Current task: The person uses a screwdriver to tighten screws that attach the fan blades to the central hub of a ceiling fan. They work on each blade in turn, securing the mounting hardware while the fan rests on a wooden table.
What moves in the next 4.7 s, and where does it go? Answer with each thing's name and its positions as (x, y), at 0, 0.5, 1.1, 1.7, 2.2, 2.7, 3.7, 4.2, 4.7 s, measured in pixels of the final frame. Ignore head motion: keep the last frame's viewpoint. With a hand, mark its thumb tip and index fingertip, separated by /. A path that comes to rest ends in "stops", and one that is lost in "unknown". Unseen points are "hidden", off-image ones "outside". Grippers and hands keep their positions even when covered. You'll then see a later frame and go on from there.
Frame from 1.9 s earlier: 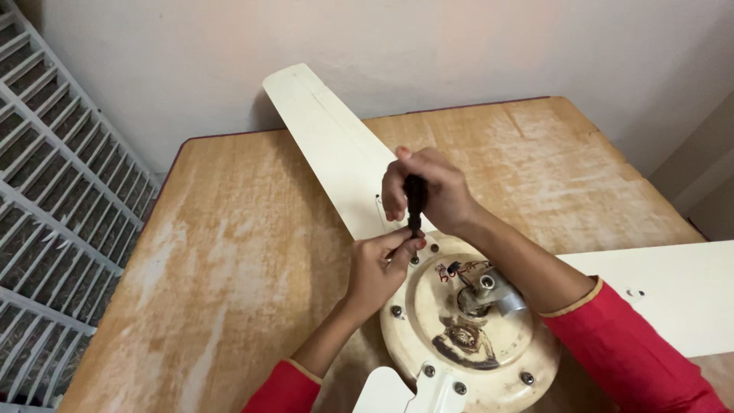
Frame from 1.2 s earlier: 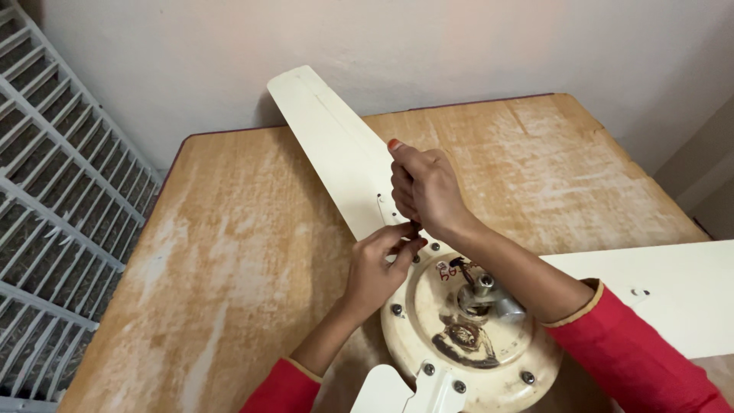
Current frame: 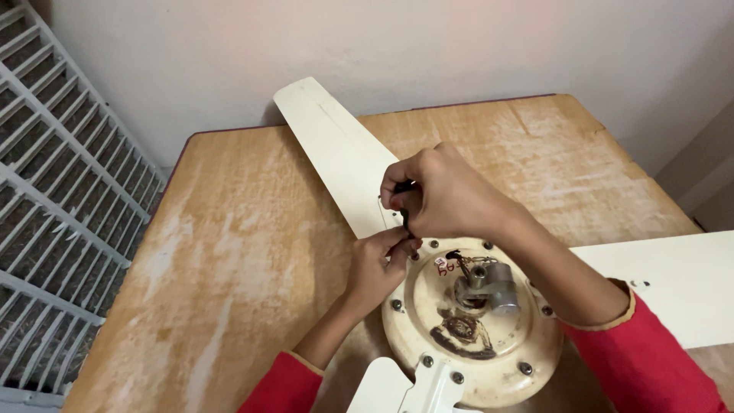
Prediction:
black-handled screwdriver: (406, 213) (403, 212) (401, 212) (398, 211) (402, 214) (415, 221) (412, 223) (420, 222) (419, 225)
right hand: (408, 205)/(393, 203) (402, 194)/(394, 187) (392, 205)/(372, 192) (393, 220)/(391, 208) (389, 207)/(385, 204) (390, 139)/(425, 184) (379, 146)/(409, 200) (387, 198)/(424, 195) (393, 209)/(429, 199)

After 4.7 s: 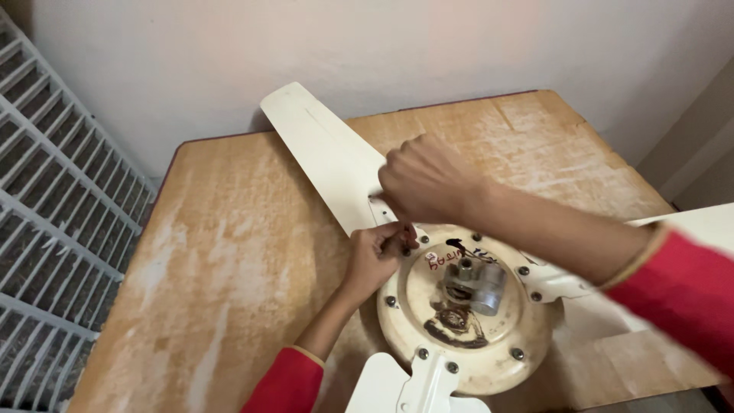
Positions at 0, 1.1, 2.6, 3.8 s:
left hand: (402, 238)/(415, 235) (400, 232)/(412, 230) (406, 232)/(405, 224) (402, 227)/(409, 229)
right hand: (381, 201)/(415, 190) (412, 203)/(401, 204) (409, 221)/(403, 208) (397, 195)/(370, 193)

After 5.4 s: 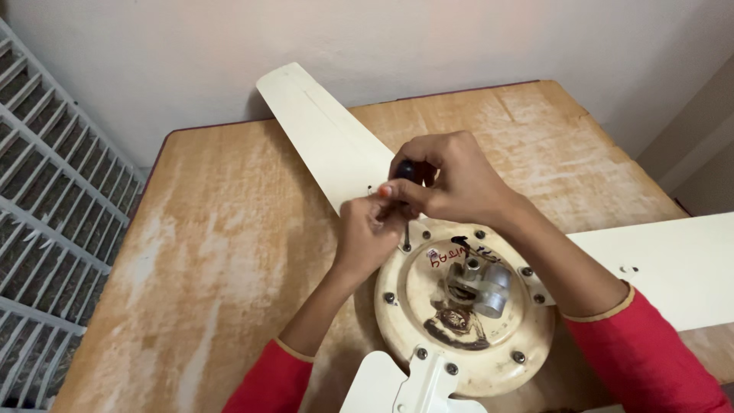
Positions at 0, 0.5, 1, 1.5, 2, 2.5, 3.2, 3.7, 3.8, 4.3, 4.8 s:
black-handled screwdriver: (406, 197) (407, 200) (400, 193) (405, 195) (402, 201) (403, 203) (410, 204) (406, 204) (408, 203) (407, 209) (411, 212)
right hand: (392, 188)/(396, 183) (415, 187)/(400, 183) (381, 178)/(390, 165) (407, 173)/(405, 168) (390, 190)/(416, 165) (387, 184)/(429, 177) (383, 188)/(423, 163) (375, 177)/(419, 171) (379, 198)/(423, 162) (400, 183)/(421, 180) (410, 184)/(425, 183)

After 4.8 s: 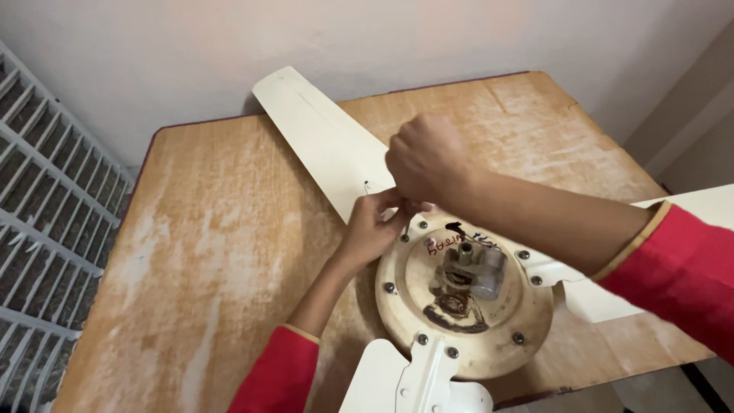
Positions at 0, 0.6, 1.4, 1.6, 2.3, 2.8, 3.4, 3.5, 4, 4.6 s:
black-handled screwdriver: (409, 205) (408, 205) (406, 183) (419, 173) (436, 167) stops
left hand: (411, 208)/(422, 203) (407, 208)/(411, 203) (406, 199)/(413, 195) (420, 199)/(431, 192) (437, 185)/(440, 168) (436, 190)/(437, 167) (437, 191)/(438, 171) stops
right hand: (408, 177)/(424, 176) (383, 182)/(425, 168) (406, 178)/(398, 153) (418, 165)/(414, 119) (447, 158)/(439, 117) (447, 160)/(438, 120) (451, 163)/(437, 124) (450, 163)/(436, 124) (448, 164)/(438, 128) (447, 163)/(441, 129)

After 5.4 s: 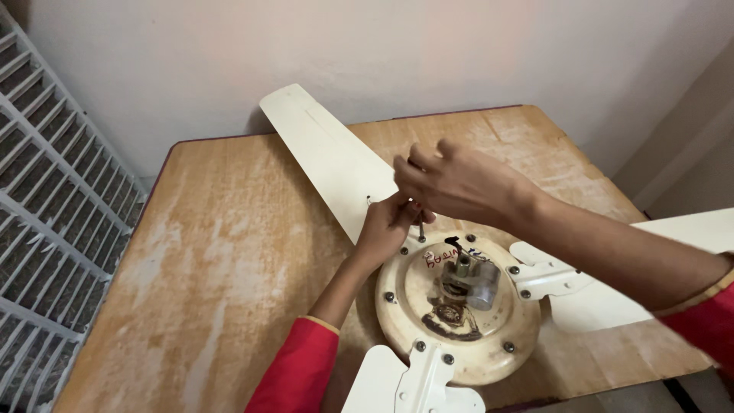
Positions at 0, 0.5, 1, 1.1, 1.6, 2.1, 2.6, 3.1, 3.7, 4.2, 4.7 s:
left hand: (419, 201)/(428, 208) (424, 204)/(429, 210) (422, 212)/(432, 205) (419, 215)/(430, 206) (420, 218)/(429, 197) (414, 216)/(426, 209) (422, 215)/(428, 215) (431, 207)/(424, 203) (425, 203)/(423, 206) stops
right hand: (430, 189)/(415, 169) (435, 199)/(435, 193) (431, 205)/(440, 194) (438, 207)/(439, 194) (437, 205)/(442, 192) (428, 208)/(432, 193) (428, 215)/(434, 188) (417, 204)/(422, 189) (405, 206)/(423, 182) (417, 212)/(430, 193) (418, 196)/(425, 190)

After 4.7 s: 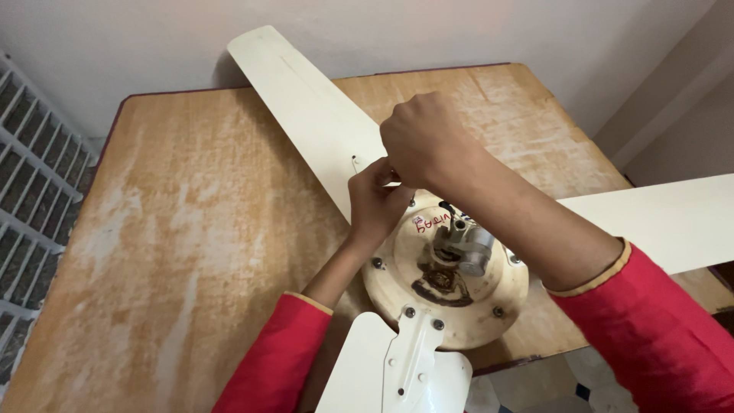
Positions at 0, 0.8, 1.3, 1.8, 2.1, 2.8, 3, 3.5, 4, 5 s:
left hand: (416, 176)/(415, 169) (412, 181)/(410, 163) (415, 181)/(412, 169) (412, 182)/(409, 188) (405, 179)/(403, 185) (407, 180)/(410, 171) (405, 181)/(411, 167) (408, 179)/(417, 176) stops
right hand: (410, 162)/(419, 156) (413, 188)/(422, 152) (412, 194)/(423, 151) (403, 176)/(418, 157) (387, 166)/(398, 147) (423, 167)/(425, 155) (424, 172)/(430, 160) (420, 172)/(422, 158) (414, 189)/(429, 159) (426, 170)/(432, 163)

